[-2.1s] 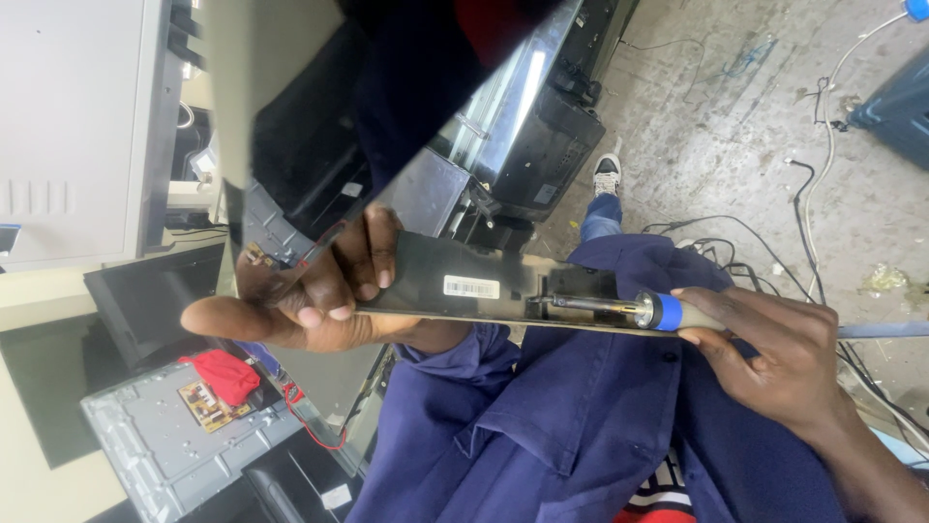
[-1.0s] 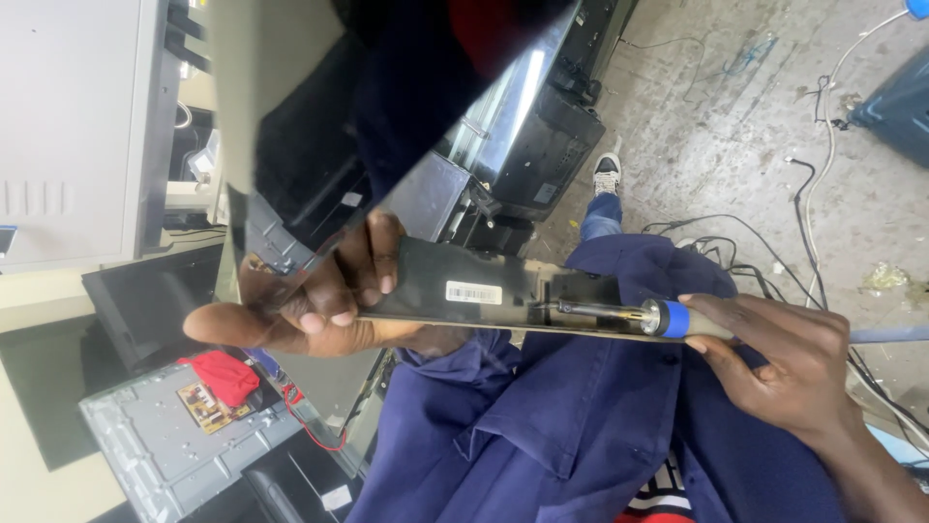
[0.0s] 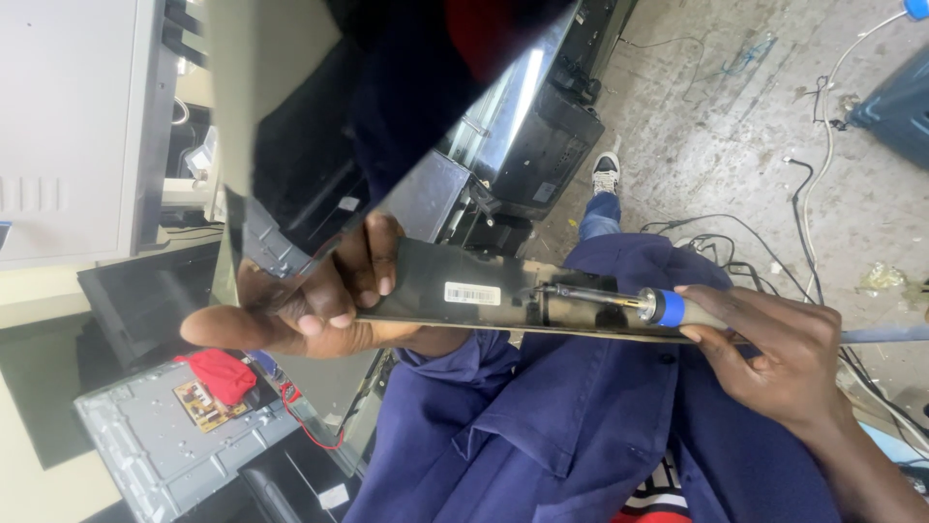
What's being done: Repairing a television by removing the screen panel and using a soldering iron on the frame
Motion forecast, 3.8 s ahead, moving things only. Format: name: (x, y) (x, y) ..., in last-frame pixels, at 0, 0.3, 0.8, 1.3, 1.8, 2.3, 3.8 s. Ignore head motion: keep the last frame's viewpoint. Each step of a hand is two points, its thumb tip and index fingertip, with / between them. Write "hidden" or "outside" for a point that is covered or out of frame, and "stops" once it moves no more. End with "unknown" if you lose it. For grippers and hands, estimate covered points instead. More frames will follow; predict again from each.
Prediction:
left hand: (195, 338)/(244, 278) (203, 330)/(313, 332) (200, 345)/(237, 286) (198, 342)/(241, 287) (196, 341)/(254, 317) (199, 342)/(244, 284) (202, 342)/(250, 281)

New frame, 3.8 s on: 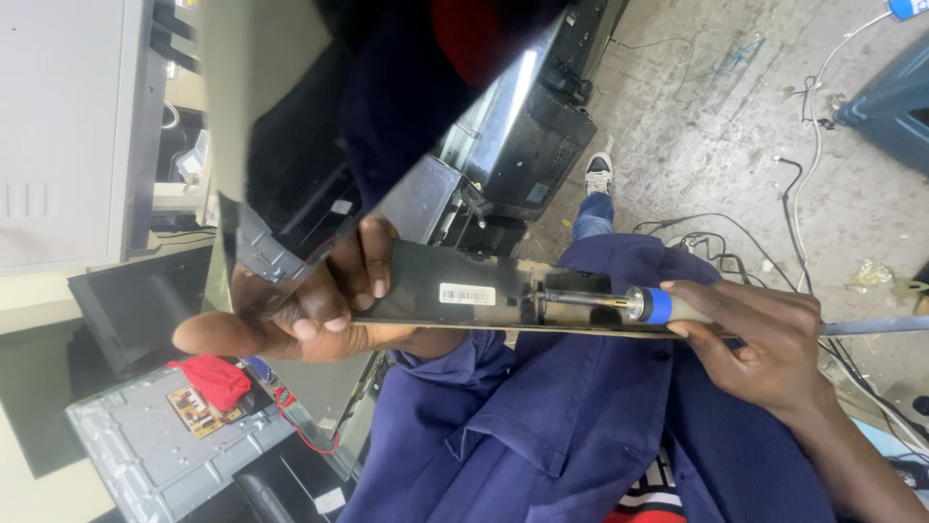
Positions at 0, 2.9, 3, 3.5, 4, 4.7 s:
black plastic TV bezel frame: (444, 289) (563, 102) (604, 107) (622, 145) (531, 227) (545, 222)
blue and grey soldering iron: (649, 305) outside outside outside (785, 230) (875, 129)
left hand: (192, 346)/(237, 284) (302, 41)/outside outside (516, 76)/(563, 122) (307, 263)/(379, 231) (319, 226)/(396, 195)
right hand: (681, 318)/(668, 290) outside outside outside (791, 284)/(800, 267) (870, 168)/(910, 142)

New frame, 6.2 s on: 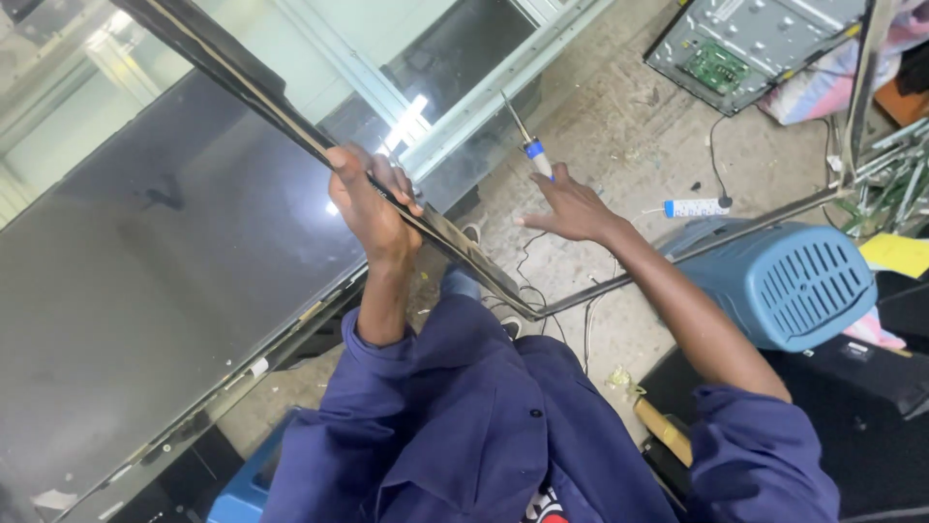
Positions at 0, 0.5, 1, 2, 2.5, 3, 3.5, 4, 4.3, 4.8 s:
black plastic TV bezel frame: (428, 232) (409, 183) (409, 191) (341, 212) (402, 263) (452, 332) (461, 349) (467, 345) stops
blue and grey soldering iron: (533, 148) (488, 91) (487, 91) (502, 95) (632, 286) (626, 389) (631, 400) stops
left hand: (328, 156)/(374, 180) (308, 128)/(355, 149) (300, 136)/(349, 162) (97, 182)/(197, 174) (148, 183)/(254, 189) (213, 253)/(322, 261) (215, 270)/(334, 280) (226, 260)/(342, 274) stops
right hand: (519, 222)/(535, 178) (473, 151)/(489, 119) (481, 151)/(488, 121) (509, 118)/(520, 118) (639, 300)/(640, 281) (640, 400)/(644, 366) (641, 406)/(653, 379) stops

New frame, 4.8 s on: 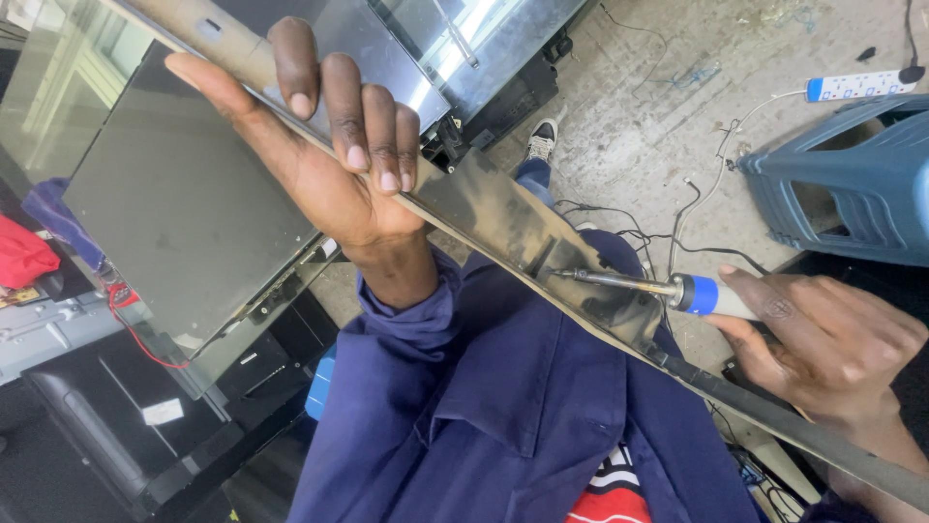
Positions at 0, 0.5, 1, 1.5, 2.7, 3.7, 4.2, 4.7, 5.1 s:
blue and grey soldering iron: (694, 295) (691, 291) (690, 290) (689, 290) (735, 287) (689, 291) (688, 292) (695, 286) (685, 296)
left hand: (184, 92)/(316, 114) (188, 95)/(317, 115) (188, 95)/(321, 118) (190, 98)/(321, 115) (223, 78)/(339, 111) (214, 92)/(332, 113) stops
right hand: (710, 307)/(727, 276) (708, 300)/(720, 273) (710, 299)/(721, 277) (711, 296)/(721, 277) (744, 304)/(764, 265) (708, 300)/(719, 277) (704, 307)/(721, 282) (715, 294)/(725, 274) (697, 310)/(716, 281)

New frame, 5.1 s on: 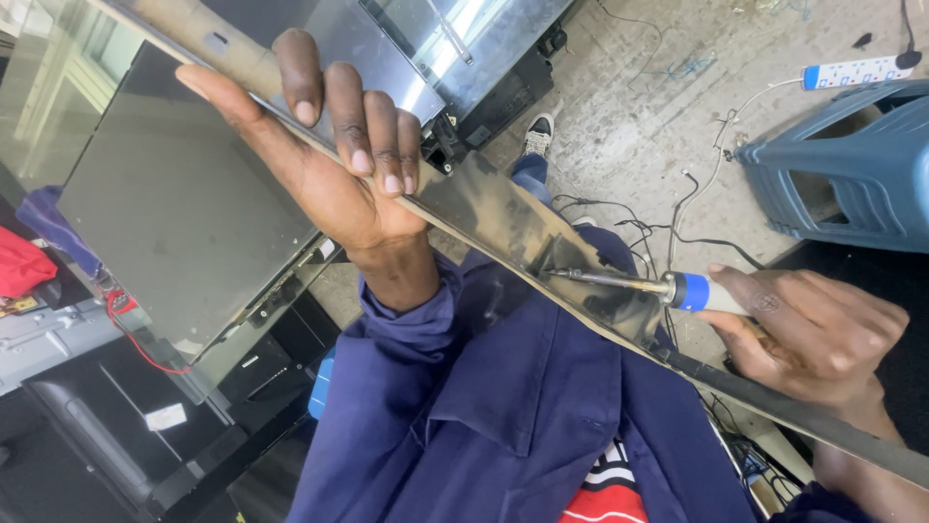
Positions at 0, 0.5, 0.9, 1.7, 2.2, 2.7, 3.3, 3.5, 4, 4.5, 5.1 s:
black plastic TV bezel frame: (479, 214) (481, 215) (482, 216) (483, 216) (484, 220) (483, 223) (484, 226) (481, 225) (493, 230) (482, 226) (469, 208)
blue and grey soldering iron: (685, 292) (685, 290) (687, 286) (690, 283) (685, 292) (687, 283) (684, 300) (685, 285) (701, 272) (741, 266) (749, 138)
left hand: (197, 104)/(322, 123) (192, 102)/(319, 123) (199, 105)/(321, 124) (194, 113)/(323, 126) (199, 118)/(324, 132) (193, 125)/(323, 137) (194, 124)/(320, 138) (195, 127)/(319, 141) (182, 131)/(319, 146) (178, 117)/(304, 139) (184, 119)/(288, 130)
right hand: (698, 306)/(716, 277) (700, 304)/(715, 276) (700, 299)/(720, 274) (705, 292)/(721, 272) (701, 308)/(714, 276) (701, 291)/(719, 273) (701, 317)/(713, 285) (698, 297)/(717, 276) (712, 279)/(734, 264) (751, 278)/(768, 252) (746, 170)/(755, 152)

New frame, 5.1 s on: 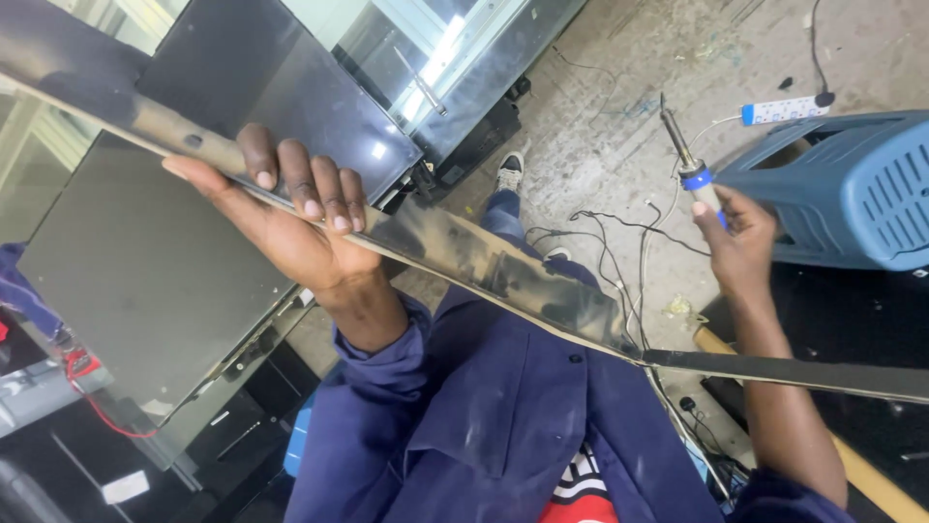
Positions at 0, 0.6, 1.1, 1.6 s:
black plastic TV bezel frame: (450, 253) (450, 217) (406, 155) (287, 107)
blue and grey soldering iron: (695, 176) (653, 272) (650, 119) outside
left hand: (179, 184)/(279, 191) (202, 182)/(277, 172) (155, 114)/(239, 122) (55, 109)/(129, 101)
right hand: (696, 204)/(702, 187) (658, 265)/(668, 263) (636, 157)/(653, 139) outside

